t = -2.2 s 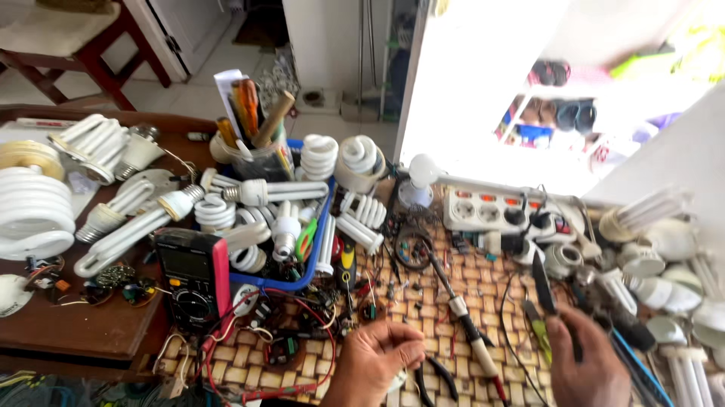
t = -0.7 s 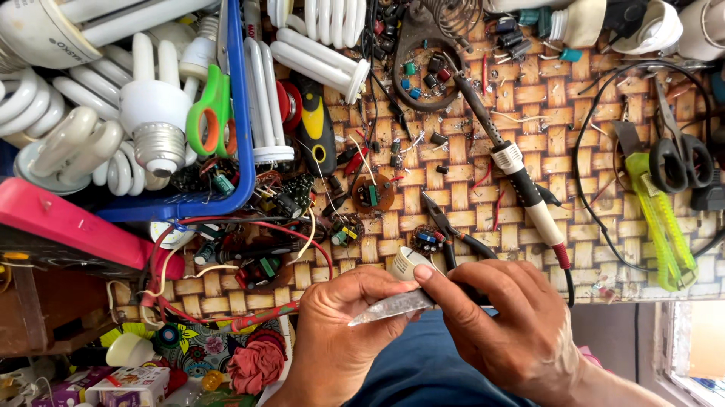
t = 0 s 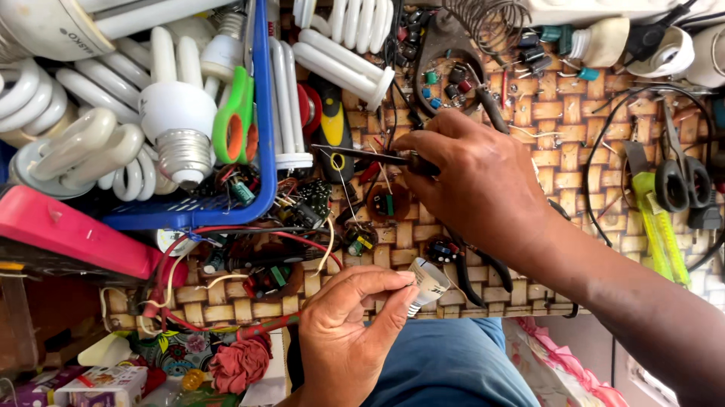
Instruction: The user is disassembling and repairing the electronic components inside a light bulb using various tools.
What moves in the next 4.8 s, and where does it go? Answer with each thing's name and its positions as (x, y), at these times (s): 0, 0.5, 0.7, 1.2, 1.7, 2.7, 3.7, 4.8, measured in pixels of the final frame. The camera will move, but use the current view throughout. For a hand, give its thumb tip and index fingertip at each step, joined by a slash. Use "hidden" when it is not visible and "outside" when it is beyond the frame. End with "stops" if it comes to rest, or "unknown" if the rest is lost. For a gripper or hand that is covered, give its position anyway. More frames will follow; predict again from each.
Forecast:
knife with dark worn handle: (391, 159) (390, 154) (461, 173) (520, 255) (527, 271) (524, 276) (474, 167) (410, 154)
white plastic bulb base with screw cap: (426, 283) (416, 281) (417, 278) (433, 265) (444, 274) (441, 278) (433, 278) (417, 267)
left hand: (414, 290)/(409, 281) (393, 288)/(385, 281) (394, 288)/(385, 284) (436, 300)/(425, 298) (441, 310)/(432, 309) (430, 309)/(414, 308) (421, 282)/(411, 266) (404, 268)/(399, 257)
right hand: (399, 173)/(399, 145) (393, 166)/(410, 158) (419, 207)/(432, 211) (451, 293)/(440, 280) (452, 307)/(452, 304) (455, 307)/(443, 297) (464, 186)/(450, 167) (411, 162)/(423, 149)

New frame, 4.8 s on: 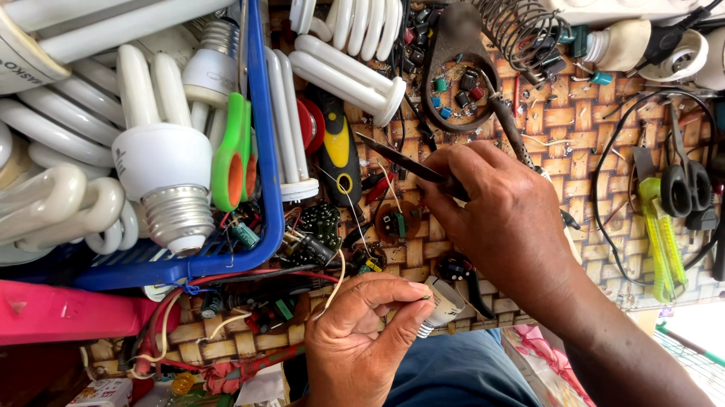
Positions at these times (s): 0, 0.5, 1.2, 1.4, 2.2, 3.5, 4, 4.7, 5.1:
knife with dark worn handle: (421, 172) (452, 176) (461, 336) (470, 359) (492, 379) (492, 392) (493, 391) (499, 383) (497, 382)
white plastic bulb base with screw cap: (442, 305) (445, 303) (456, 305) (475, 322) (477, 327) (468, 314) (452, 303) (466, 318) (466, 317)
left hand: (428, 306)/(421, 294) (432, 304)/(425, 288) (459, 338)/(456, 316) (487, 370)/(476, 345) (494, 378)/(489, 356) (460, 369)/(452, 347) (445, 361)/(435, 334) (475, 372)/(469, 352) (478, 374)/(469, 344)
right hand: (422, 181)/(435, 167) (435, 192)/(448, 174) (494, 329)/(477, 297) (499, 345)/(485, 317) (520, 365)/(510, 338) (515, 383)/(508, 359) (514, 380)/(516, 357) (522, 379)/(506, 349) (511, 376)/(506, 345)

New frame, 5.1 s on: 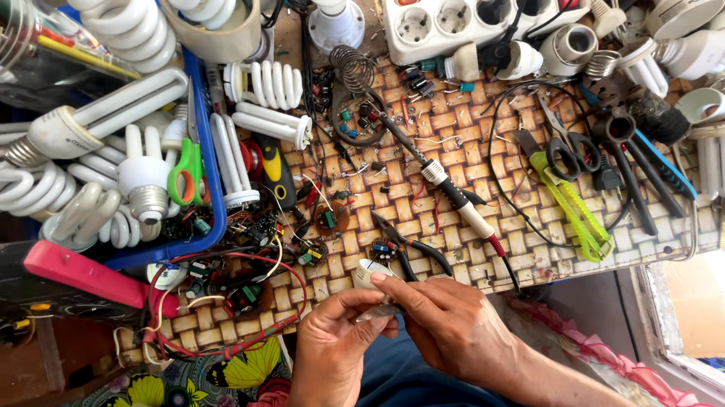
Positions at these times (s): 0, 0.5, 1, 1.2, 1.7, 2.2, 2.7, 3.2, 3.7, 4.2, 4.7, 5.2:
knife with dark worn handle: (383, 312) (376, 319) (367, 319) (368, 319) (373, 315) (390, 313) (379, 335) (387, 326) (371, 314) (376, 299) (388, 298) (387, 308)
left hand: (383, 317)/(379, 297) (374, 320)/(381, 300) (363, 316)/(373, 301) (369, 320)/(374, 298) (369, 316)/(371, 296) (373, 317)/(378, 302) (368, 331)/(379, 323) (374, 318)/(379, 306) (381, 320)/(380, 304) (382, 323)/(383, 313) (380, 316)/(374, 308) (381, 313)/(382, 296)
right hand: (403, 312)/(379, 278) (396, 312)/(375, 278) (392, 308)/(368, 280) (392, 308)/(368, 277) (401, 306)/(372, 275) (418, 304)/(384, 272) (402, 325)/(373, 297) (414, 315)/(383, 286) (407, 308)/(375, 276) (414, 302)/(383, 266) (416, 298)/(391, 266) (414, 304)/(388, 271)

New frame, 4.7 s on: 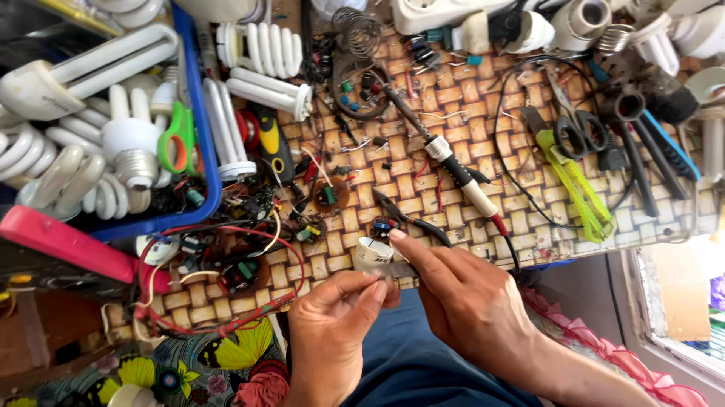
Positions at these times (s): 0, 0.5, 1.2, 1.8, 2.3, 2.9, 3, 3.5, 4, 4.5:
knife with dark worn handle: (393, 270) (393, 280) (383, 292) (368, 286) (399, 278) (410, 255) (379, 284) (475, 184) (516, 138) (542, 160)
left hand: (383, 290)/(377, 282) (385, 286)/(386, 270) (388, 301)/(388, 279) (379, 292)/(380, 280) (371, 288)/(371, 267) (377, 295)/(375, 285) (377, 286)/(373, 268) (368, 285)/(368, 276) (363, 273)/(358, 260) (390, 267)/(394, 259)
right hand: (422, 271)/(398, 237) (419, 277)/(395, 242) (410, 285)/(385, 250) (401, 284)/(379, 248) (433, 278)/(404, 243) (439, 263)/(412, 229) (412, 285)/(386, 249) (494, 202)/(501, 156) (512, 174)/(519, 153) (404, 276)/(400, 260)

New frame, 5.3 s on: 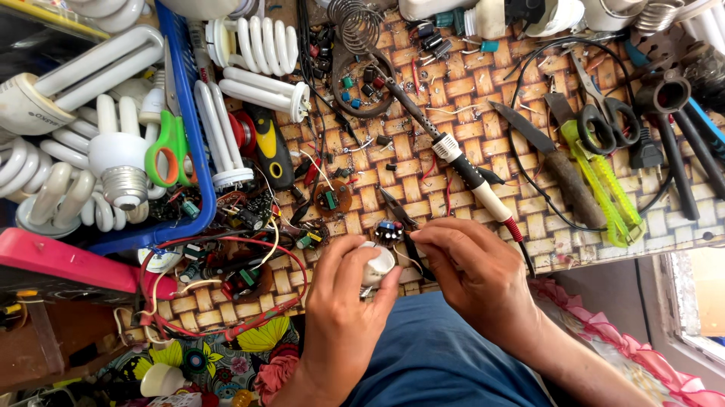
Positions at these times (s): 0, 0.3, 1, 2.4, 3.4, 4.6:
white plastic bulb base with screw cap: (376, 266) (386, 286) (404, 306) (403, 313) (360, 313) (350, 307)
small round circuit board with blue transformer: (387, 232) (401, 247) (395, 264) (386, 283) (390, 269) (392, 262)
left hand: (393, 264)/(377, 254) (412, 297)/(392, 291) (390, 294)/(364, 274) (393, 306)/(371, 272) (388, 295)/(369, 272) (380, 295)/(371, 256)
right hand: (425, 243)/(418, 234) (433, 250)/(421, 246) (423, 267)/(420, 258) (433, 281)/(430, 272) (415, 272)/(417, 263) (414, 263)/(414, 254)

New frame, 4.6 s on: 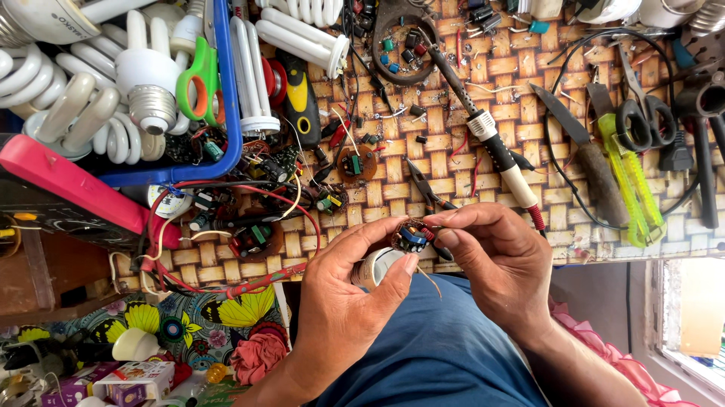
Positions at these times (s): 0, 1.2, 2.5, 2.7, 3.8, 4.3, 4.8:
white plastic bulb base with screw cap: (378, 269) (396, 256) (394, 181) (386, 180) (352, 227) (349, 238) (349, 240)
small round circuit board with blue transformer: (413, 236) (417, 221) (432, 199) (430, 203) (386, 271) (381, 283) (382, 283)
left hand: (413, 259)/(405, 219) (423, 237)/(413, 236) (419, 234)/(430, 209) (412, 219)/(416, 213) (377, 284)/(371, 255) (371, 299)/(366, 263) (374, 302)/(366, 253)
right hand: (446, 234)/(446, 225) (447, 221)/(444, 211) (469, 197)/(468, 192) (461, 200)/(464, 195) (421, 276)/(422, 269) (422, 282)/(418, 274) (415, 284)/(419, 273)

